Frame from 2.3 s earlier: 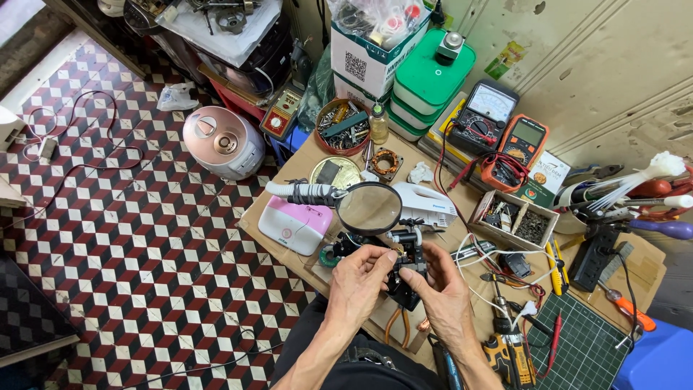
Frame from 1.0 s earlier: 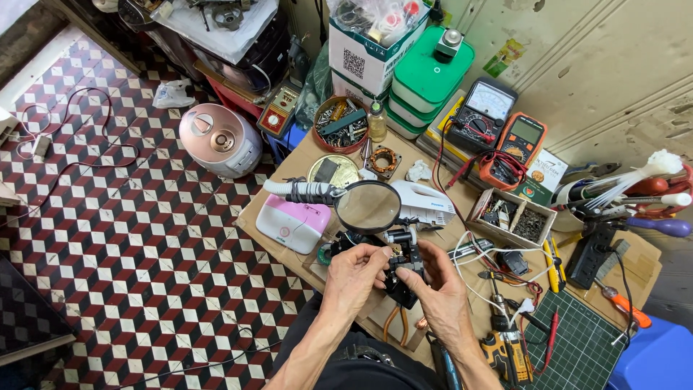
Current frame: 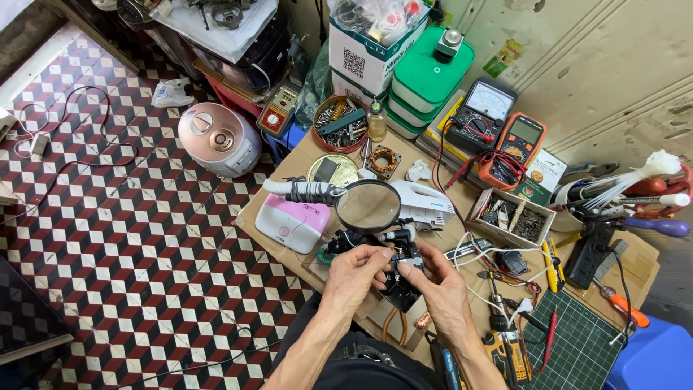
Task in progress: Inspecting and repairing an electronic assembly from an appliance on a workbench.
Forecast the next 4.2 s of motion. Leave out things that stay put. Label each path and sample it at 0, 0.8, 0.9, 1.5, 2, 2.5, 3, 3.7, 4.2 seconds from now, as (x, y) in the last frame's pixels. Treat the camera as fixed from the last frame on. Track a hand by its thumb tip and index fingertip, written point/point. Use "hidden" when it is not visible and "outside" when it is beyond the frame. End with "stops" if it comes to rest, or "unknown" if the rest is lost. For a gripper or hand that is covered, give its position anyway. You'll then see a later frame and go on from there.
left hand: (387, 252)/(393, 256) (397, 258)/(409, 254) (398, 262)/(408, 252) (398, 262)/(402, 249) (386, 261)/(390, 249) (380, 261)/(384, 251) (375, 260)/(381, 249) (375, 268)/(379, 254) (372, 260)/(372, 248)
right hand: (406, 269)/(412, 245) (423, 262)/(406, 248) (425, 260)/(409, 250) (420, 258)/(407, 244) (406, 264)/(408, 240) (411, 263)/(406, 242) (426, 256)/(410, 242) (406, 272)/(409, 245) (424, 267)/(415, 243)

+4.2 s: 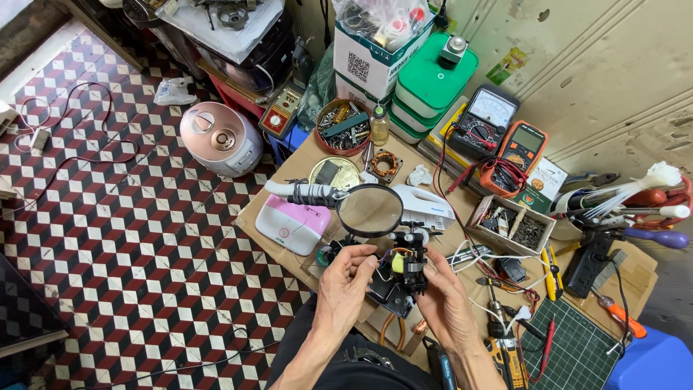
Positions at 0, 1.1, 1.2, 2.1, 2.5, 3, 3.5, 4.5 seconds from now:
left hand: (374, 261)/(375, 249) (395, 267)/(392, 253) (396, 267)/(392, 252) (397, 260)/(391, 250) (392, 257)/(385, 251) (392, 257)/(387, 249) (385, 254)/(378, 245) (400, 278)/(387, 252)
right hand: (426, 270)/(418, 245) (436, 260)/(426, 247) (435, 260)/(426, 247) (435, 259)/(423, 244) (431, 257)/(417, 243) (430, 256)/(417, 247) (423, 252)/(410, 241) (419, 255)/(407, 242)

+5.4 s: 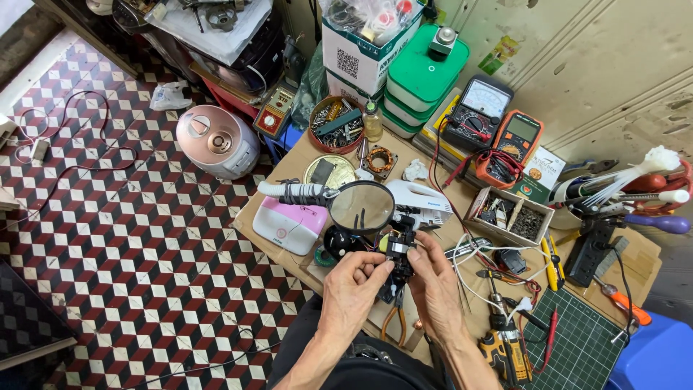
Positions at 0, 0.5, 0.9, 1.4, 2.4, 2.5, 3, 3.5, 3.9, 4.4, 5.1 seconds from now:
left hand: (389, 267)/(384, 260) (375, 255)/(380, 257) (373, 254)/(381, 257) (375, 256)/(382, 259) (373, 256)/(379, 260) (373, 256)/(379, 260) (373, 255)/(379, 257) (380, 260)/(381, 262) (391, 272)/(388, 268) (399, 276)/(395, 267) (404, 281)/(398, 268)

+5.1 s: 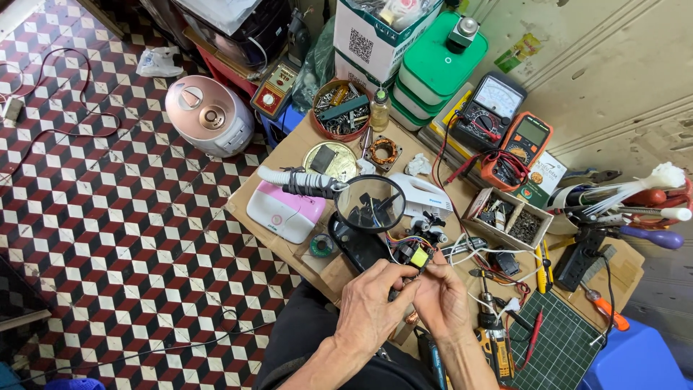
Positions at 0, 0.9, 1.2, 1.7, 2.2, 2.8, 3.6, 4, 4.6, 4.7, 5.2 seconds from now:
black motor assembly with yellow coil and wires: (417, 251) (417, 251) (420, 251) (430, 256) (427, 261) (415, 256) (412, 253) (410, 264) (389, 248) (385, 245) (379, 240)
magnifying glass on a flexible neck with pink and white base: (369, 204) (369, 204) (369, 204) (369, 204) (369, 204) (360, 233) (364, 225) (358, 226) (355, 237) stops
left hand: (415, 287)/(409, 272) (413, 285)/(408, 271) (403, 273)/(399, 266) (408, 265)/(407, 262) (366, 257)/(359, 210) (340, 276)/(364, 191) (355, 262)/(364, 184) (342, 265)/(361, 183) (334, 273)/(354, 191) stops
right hand: (429, 266)/(421, 236) (431, 266)/(425, 235) (431, 269)/(433, 233) (437, 272)/(456, 239) (432, 273)/(461, 251) (420, 266)/(448, 250) (411, 269)/(438, 253) (406, 276)/(436, 266) (383, 264)/(412, 253) (380, 262)/(409, 251) (381, 255)/(404, 243)

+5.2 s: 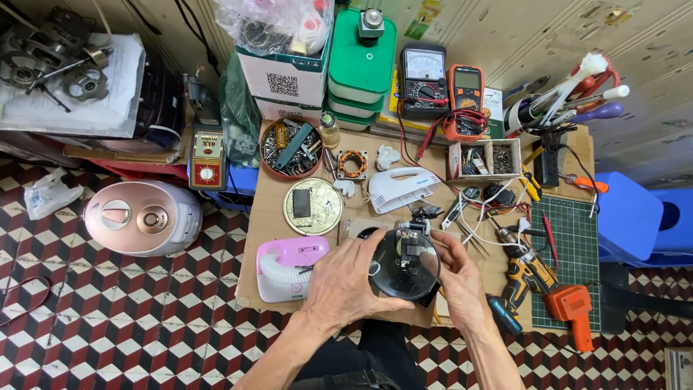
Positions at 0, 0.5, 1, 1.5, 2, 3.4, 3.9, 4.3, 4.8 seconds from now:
black motor assembly with yellow coil and wires: (412, 245) (412, 245) (412, 247) (413, 250) (423, 254) (481, 271) stops
left hand: (411, 310)/(382, 228) (411, 310)/(380, 227) (412, 311)/(381, 229) (411, 312)/(380, 229) (412, 312)/(380, 228) (468, 314)/(459, 288) (462, 289)/(466, 282) (463, 286)/(470, 287) (462, 283)/(465, 289)
right hand: (425, 258)/(431, 233) (427, 254)/(430, 235) (425, 258)/(429, 237) (423, 264)/(426, 239) (434, 270)/(440, 243) (500, 287)/(487, 259) stops

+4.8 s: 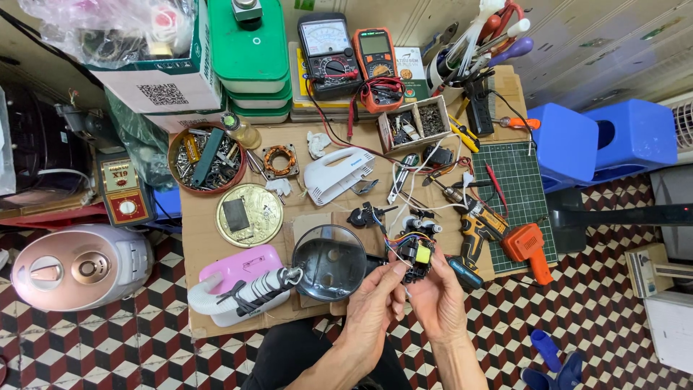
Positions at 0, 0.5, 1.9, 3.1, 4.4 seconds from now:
left hand: (398, 268)/(404, 271) (394, 267)/(400, 268) (393, 272)/(393, 271) stops
right hand: (434, 258)/(420, 236) (432, 257)/(419, 237) (420, 260)/(420, 234) (411, 264)/(416, 236) (413, 265)/(420, 235)

